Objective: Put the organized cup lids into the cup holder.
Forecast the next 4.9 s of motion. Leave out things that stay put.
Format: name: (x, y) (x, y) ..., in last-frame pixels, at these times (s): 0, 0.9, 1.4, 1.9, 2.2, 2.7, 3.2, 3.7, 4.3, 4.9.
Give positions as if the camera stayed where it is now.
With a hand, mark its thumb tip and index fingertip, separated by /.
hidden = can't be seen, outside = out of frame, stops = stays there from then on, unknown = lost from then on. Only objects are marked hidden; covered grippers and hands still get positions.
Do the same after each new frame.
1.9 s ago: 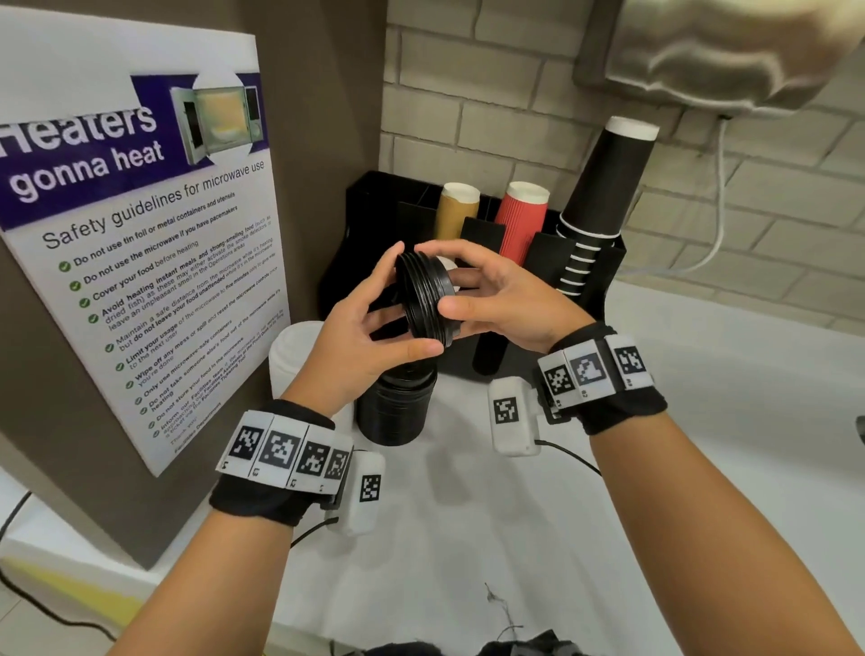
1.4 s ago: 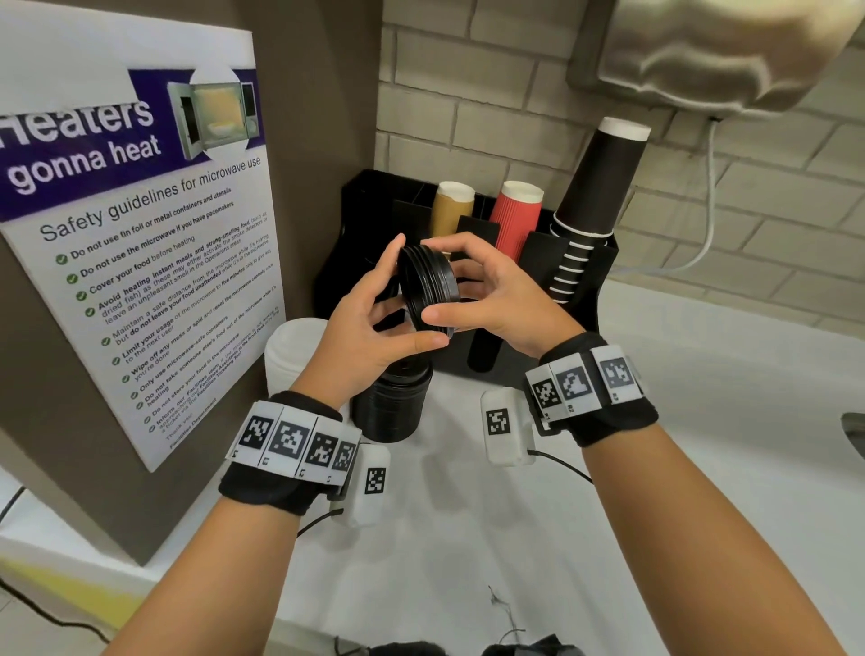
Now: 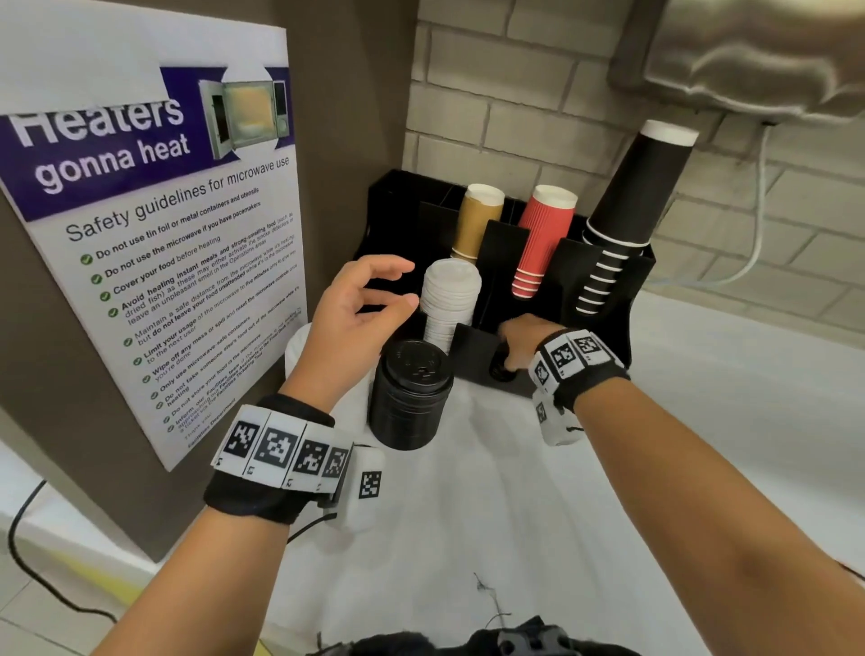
stack of black lids: (414, 368) (428, 324) (452, 334) (458, 326) (464, 317) (527, 297) hidden hidden (508, 342) hidden
stack of black lids: hidden hidden hidden hidden hidden (413, 380) (413, 380) (413, 380) (403, 384) (448, 316)
left hand: (411, 295)/(413, 262) (408, 323)/(392, 265) (467, 373)/(446, 268) (476, 370)/(450, 266) (480, 364)/(447, 259) (412, 312)/(400, 257) (405, 308)/(401, 263) (401, 303)/(401, 265) (407, 322)/(410, 289) (462, 370)/(434, 259)
right hand: (510, 360)/(508, 346) (414, 349)/(417, 285) (463, 335)/(445, 280) (467, 339)/(457, 276) (458, 342)/(456, 273) (517, 330)/(525, 273) (503, 373)/(505, 326) (510, 354)/(511, 333) (396, 423)/(386, 348) (432, 329)/(435, 272)

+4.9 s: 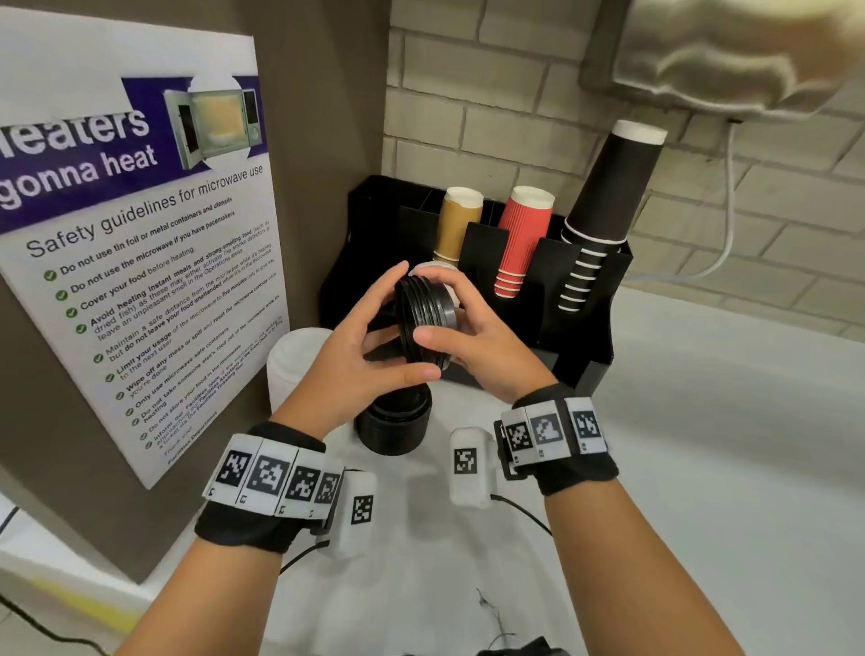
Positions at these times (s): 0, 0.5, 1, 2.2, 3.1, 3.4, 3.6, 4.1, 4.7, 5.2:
stack of black lids: (424, 319) (438, 327) (513, 255) hidden hidden hidden hidden hidden hidden hidden
stack of black lids: hidden hidden (395, 392) (395, 392) (414, 328) (435, 331) (448, 333) (523, 259) hidden hidden
left hand: (443, 372)/(412, 263) (451, 377)/(431, 274) (413, 330)/(403, 275) (377, 313)/(380, 286) (411, 366)/(388, 280) (453, 384)/(431, 280) (462, 385)/(441, 277) (431, 331)/(424, 282) (393, 320)/(399, 294) (389, 314)/(394, 290)
right hand: (413, 333)/(414, 275) (437, 351)/(436, 284) (489, 284)/(515, 229) (498, 339)/(489, 305) (398, 355)/(405, 300) (437, 350)/(435, 295) (453, 356)/(449, 294) (500, 284)/(532, 235) (487, 358)/(492, 308) (494, 344)/(489, 307)

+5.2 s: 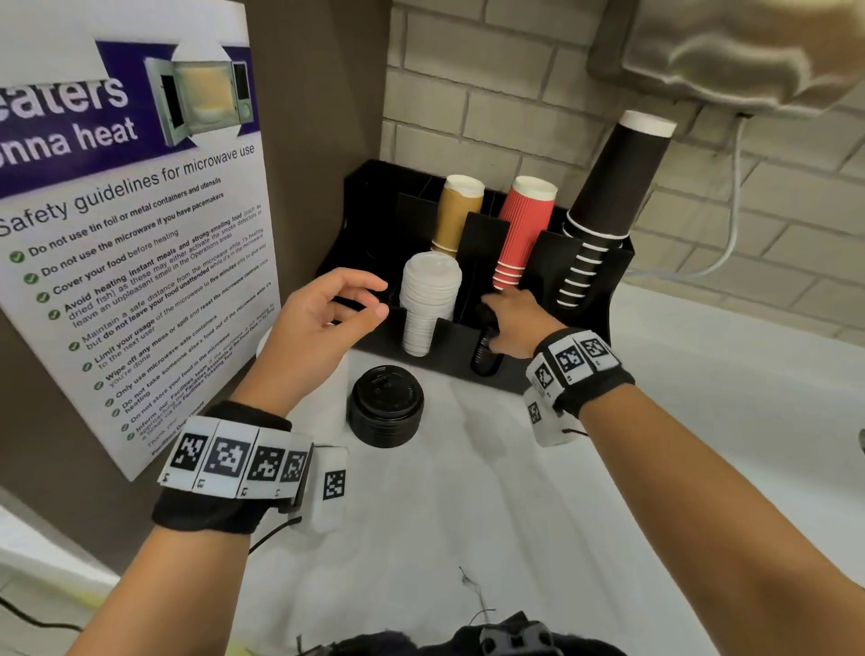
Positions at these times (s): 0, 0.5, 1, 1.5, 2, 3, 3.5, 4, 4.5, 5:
stack of black lids: (385, 394) (375, 396) (422, 327) (450, 344) (474, 314) hidden hidden (501, 314) stops
stack of black lids: hidden hidden hidden hidden (389, 404) (389, 404) (389, 404) (380, 402) (390, 367) (455, 351)
left hand: (384, 306)/(390, 281) (380, 316)/(387, 294) (416, 343)/(396, 268) (457, 389)/(444, 286) (449, 367)/(431, 275) (394, 320)/(396, 288) (396, 323)/(402, 292) (389, 323)/(394, 292) (385, 324)/(386, 288) (459, 394)/(445, 288)
right hand: (491, 338)/(486, 300) (370, 432)/(370, 358) (405, 347)/(421, 299) (450, 348)/(450, 299) (456, 326)/(477, 272) (486, 355)/(480, 293) (483, 346)/(481, 316) (381, 420)/(380, 358) (383, 394)/(387, 333) (455, 358)/(450, 307)

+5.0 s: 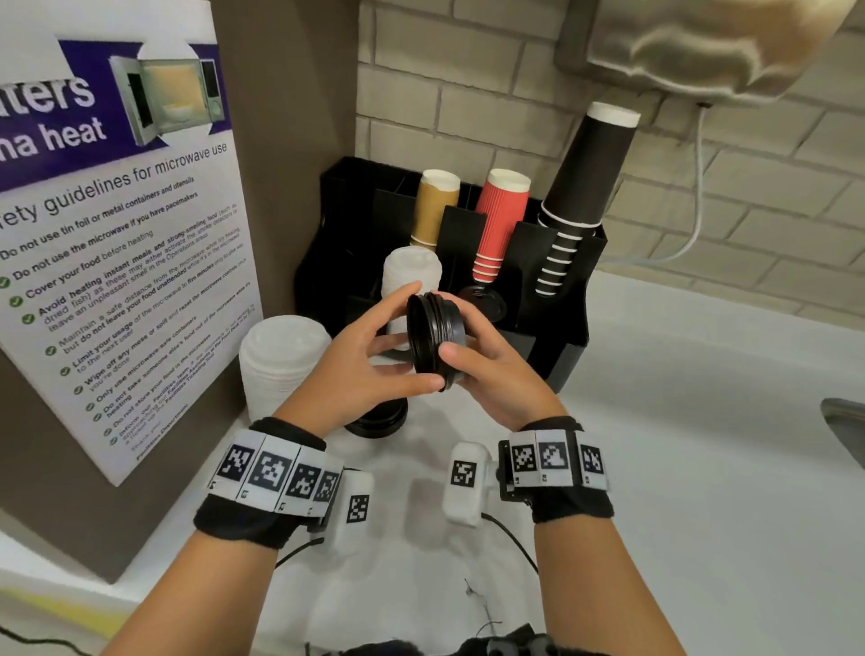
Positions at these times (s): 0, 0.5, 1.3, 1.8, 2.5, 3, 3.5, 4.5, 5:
stack of black lids: (435, 337) (446, 336) (475, 289) (473, 300) (485, 299) (485, 299) (485, 299) hidden hidden
stack of black lids: (378, 419) (378, 419) (378, 419) (378, 419) (358, 414) (410, 336) (472, 357) (485, 284) (471, 296)
left hand: (442, 382)/(425, 279) (448, 386)/(436, 278) (368, 298)/(368, 262) (364, 301)/(364, 266) (365, 316)/(369, 286) (420, 362)/(397, 279) (475, 412)/(460, 293) (374, 325)/(375, 292) (382, 323)/(384, 290)
right hand: (438, 348)/(431, 299) (437, 363)/(439, 296) (473, 318)/(469, 266) (467, 335)/(466, 282) (367, 447)/(342, 389) (398, 363)/(395, 311) (459, 379)/(458, 307) (478, 308)/(473, 259) (468, 325)/(461, 270)

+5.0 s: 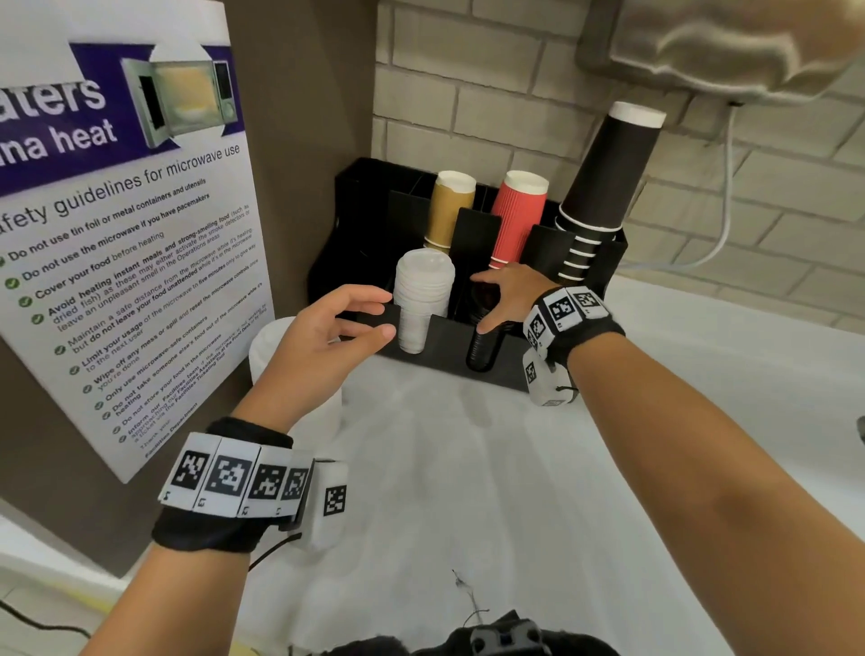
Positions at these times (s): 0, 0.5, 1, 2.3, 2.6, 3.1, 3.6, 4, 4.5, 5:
tall stack of white lids: (272, 353) (272, 353) (316, 392) (438, 404) stops
small stack of white lids: hidden hidden hidden (425, 305) (434, 314) (451, 313) (574, 288) (549, 345) (553, 371) (553, 371)
left hand: (390, 328)/(393, 294) (365, 303)/(363, 268) (334, 364)/(328, 322) (414, 359)/(389, 296) (455, 360)/(410, 260) (478, 362)/(432, 256) (414, 330)/(407, 282) (405, 334)/(405, 298) (399, 330)/(401, 298) (393, 334)/(397, 308)
right hand: (480, 329)/(475, 273) (437, 309)/(444, 242) (329, 403)/(336, 317) (412, 339)/(406, 278) (411, 320)/(404, 269) (442, 334)/(436, 265) (552, 308)/(578, 256) (551, 376)/(557, 326) (564, 333)/(551, 330) (408, 388)/(416, 316)

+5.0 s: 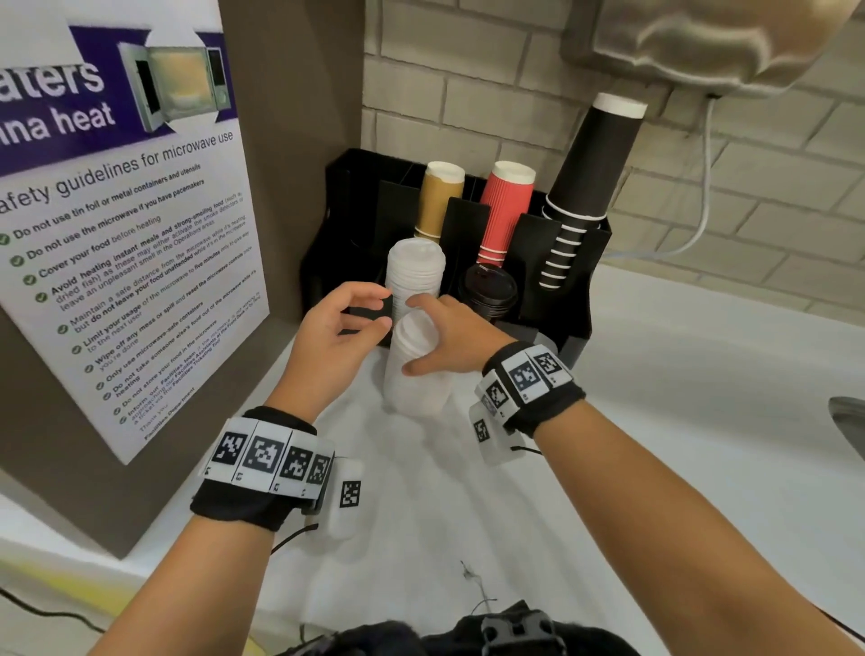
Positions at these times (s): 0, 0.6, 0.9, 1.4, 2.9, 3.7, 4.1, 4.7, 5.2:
small stack of white lids: (416, 335) (434, 289) (445, 308) (448, 310) (544, 304) (541, 337) stops
small stack of white lids: hidden hidden hidden hidden (428, 344) (428, 344) (408, 345) (435, 323) (450, 338)
left hand: (387, 318)/(390, 292) (451, 344)/(404, 247) (452, 354)/(418, 256) (457, 358)/(420, 255) (389, 324)/(388, 296) (372, 322)/(373, 299) (373, 332)/(373, 308) (451, 375)/(414, 281) (466, 391)/(443, 286)
right hand: (401, 373)/(408, 303) (418, 303)/(425, 250) (446, 317)/(437, 263) (443, 332)/(440, 268) (543, 340)/(537, 289) (532, 312)/(522, 291) (391, 382)/(402, 314) (420, 324)/(428, 283) (454, 353)/(457, 290)

